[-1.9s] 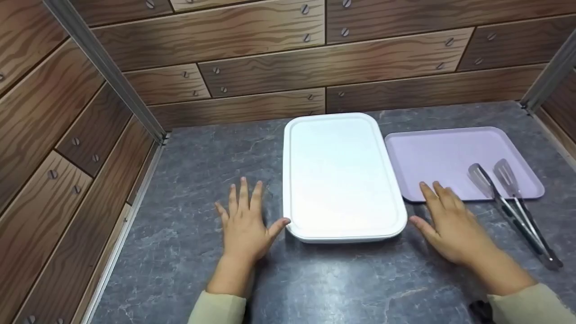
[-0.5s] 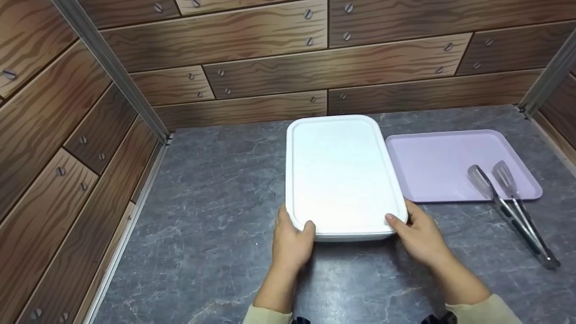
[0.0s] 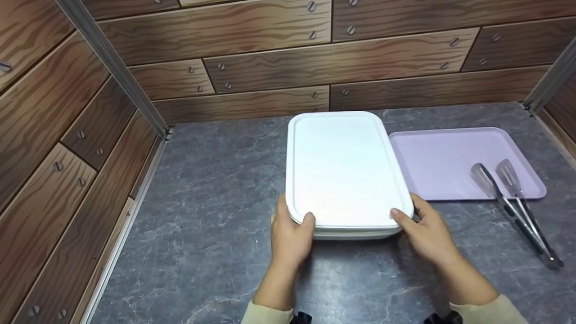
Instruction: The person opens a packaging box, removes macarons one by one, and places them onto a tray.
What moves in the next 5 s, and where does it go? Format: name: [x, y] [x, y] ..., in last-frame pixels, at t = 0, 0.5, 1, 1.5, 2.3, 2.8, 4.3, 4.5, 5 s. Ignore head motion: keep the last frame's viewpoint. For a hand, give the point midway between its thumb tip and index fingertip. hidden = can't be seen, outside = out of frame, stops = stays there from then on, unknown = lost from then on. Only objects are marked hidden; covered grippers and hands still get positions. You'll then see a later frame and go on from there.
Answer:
white box lid: [345, 168] [341, 160] [328, 157] [308, 157] [232, 162] [247, 175] [226, 206] stops
left hand: [302, 206] [300, 202] [284, 201] [266, 211] [194, 224] [206, 229] [185, 246] [194, 251] [220, 252]
right hand: [401, 203] [401, 203] [389, 204] [372, 206] [331, 228] [307, 221] [279, 248] [279, 249] [274, 250]

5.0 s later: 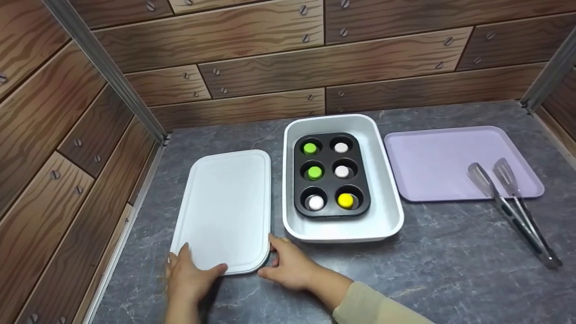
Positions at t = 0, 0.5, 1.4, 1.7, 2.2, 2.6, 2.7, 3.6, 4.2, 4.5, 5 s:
white box lid: [226, 210] [220, 206] [216, 192] stops
metal tongs: [514, 208] [514, 208] [514, 208] [514, 208] [514, 208] [514, 208] [514, 208] [513, 201] [507, 197] [494, 186] [444, 173]
left hand: [218, 257] [232, 252] [227, 234] [245, 219] [294, 221] [305, 222] stops
right hand: [271, 254] [265, 263] [283, 276] [337, 273] [511, 210] [539, 214] [537, 217] [529, 223] [527, 223] [513, 214] [468, 200]

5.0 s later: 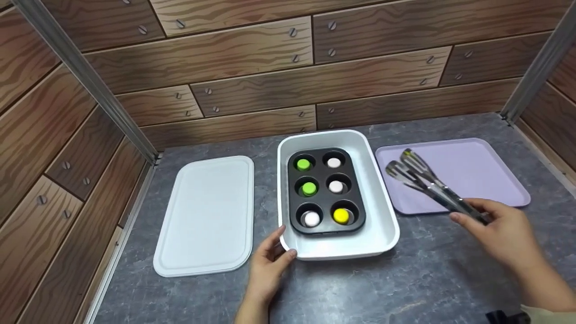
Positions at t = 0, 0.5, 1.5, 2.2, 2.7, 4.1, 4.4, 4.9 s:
metal tongs: [436, 188] [378, 198] [337, 215] [332, 214] [326, 215] [342, 176] [360, 165] [390, 148]
pale pink macaron: [311, 219] [311, 219] [311, 219] [311, 219] [313, 216] [318, 170] [334, 159] [369, 138]
right hand: [459, 211] [405, 215] [365, 218] [361, 218] [362, 222] [373, 190] [387, 182] [415, 167]

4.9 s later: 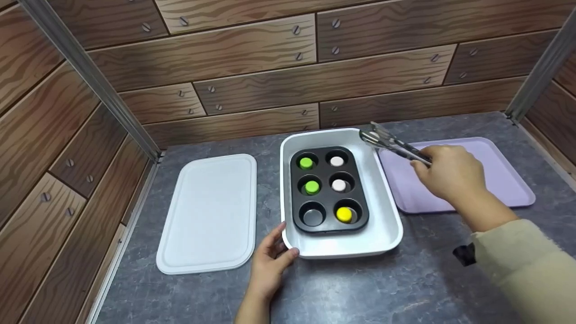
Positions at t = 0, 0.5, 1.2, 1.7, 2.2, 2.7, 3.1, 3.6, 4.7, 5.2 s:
metal tongs: [396, 146] [411, 148] [416, 156] [415, 157] [409, 147] [393, 146] [358, 164] [338, 177] [325, 186] [325, 186]
pale pink macaron: [373, 137] [393, 142] [398, 153] stops
right hand: [419, 165] [433, 169] [438, 177] [437, 178] [432, 170] [415, 164] [384, 177] [365, 189] [355, 201] [353, 200]

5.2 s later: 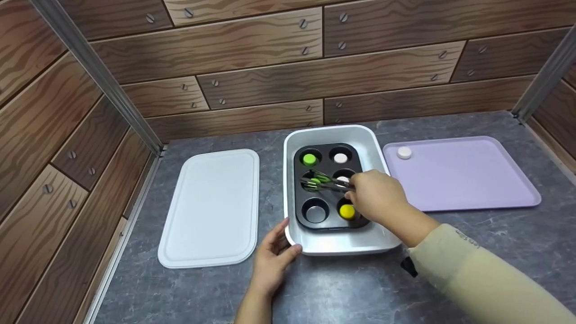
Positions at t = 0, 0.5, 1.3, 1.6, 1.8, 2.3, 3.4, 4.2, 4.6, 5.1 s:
metal tongs: [328, 183] [330, 180] [379, 145] [401, 140] [413, 138] [448, 139] [460, 155] [457, 148] [439, 143] [388, 138]
green macaron: [313, 183] [311, 177] [351, 137] [373, 132] [386, 131] [425, 132] [438, 150] stops
right hand: [357, 197] [355, 192] [400, 160] [421, 153] [434, 152] [467, 156] [481, 172] [476, 167] [458, 160] [410, 154]

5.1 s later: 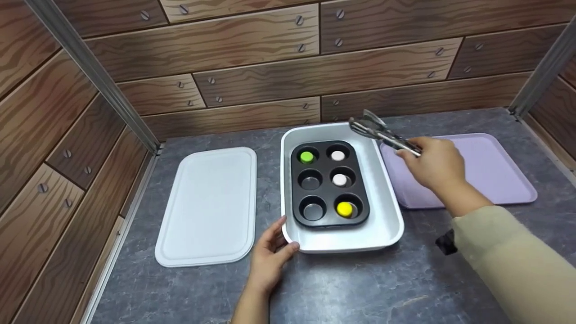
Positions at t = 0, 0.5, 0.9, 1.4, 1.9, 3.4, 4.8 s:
metal tongs: [385, 135] [347, 146] [331, 154] [326, 157] [324, 159] [359, 153] [470, 141]
green macaron: [306, 157] [306, 157] [306, 157] [306, 157] [306, 157] [330, 146] [438, 128]
right hand: [407, 151] [372, 161] [356, 168] [351, 171] [348, 173] [384, 167] [494, 159]

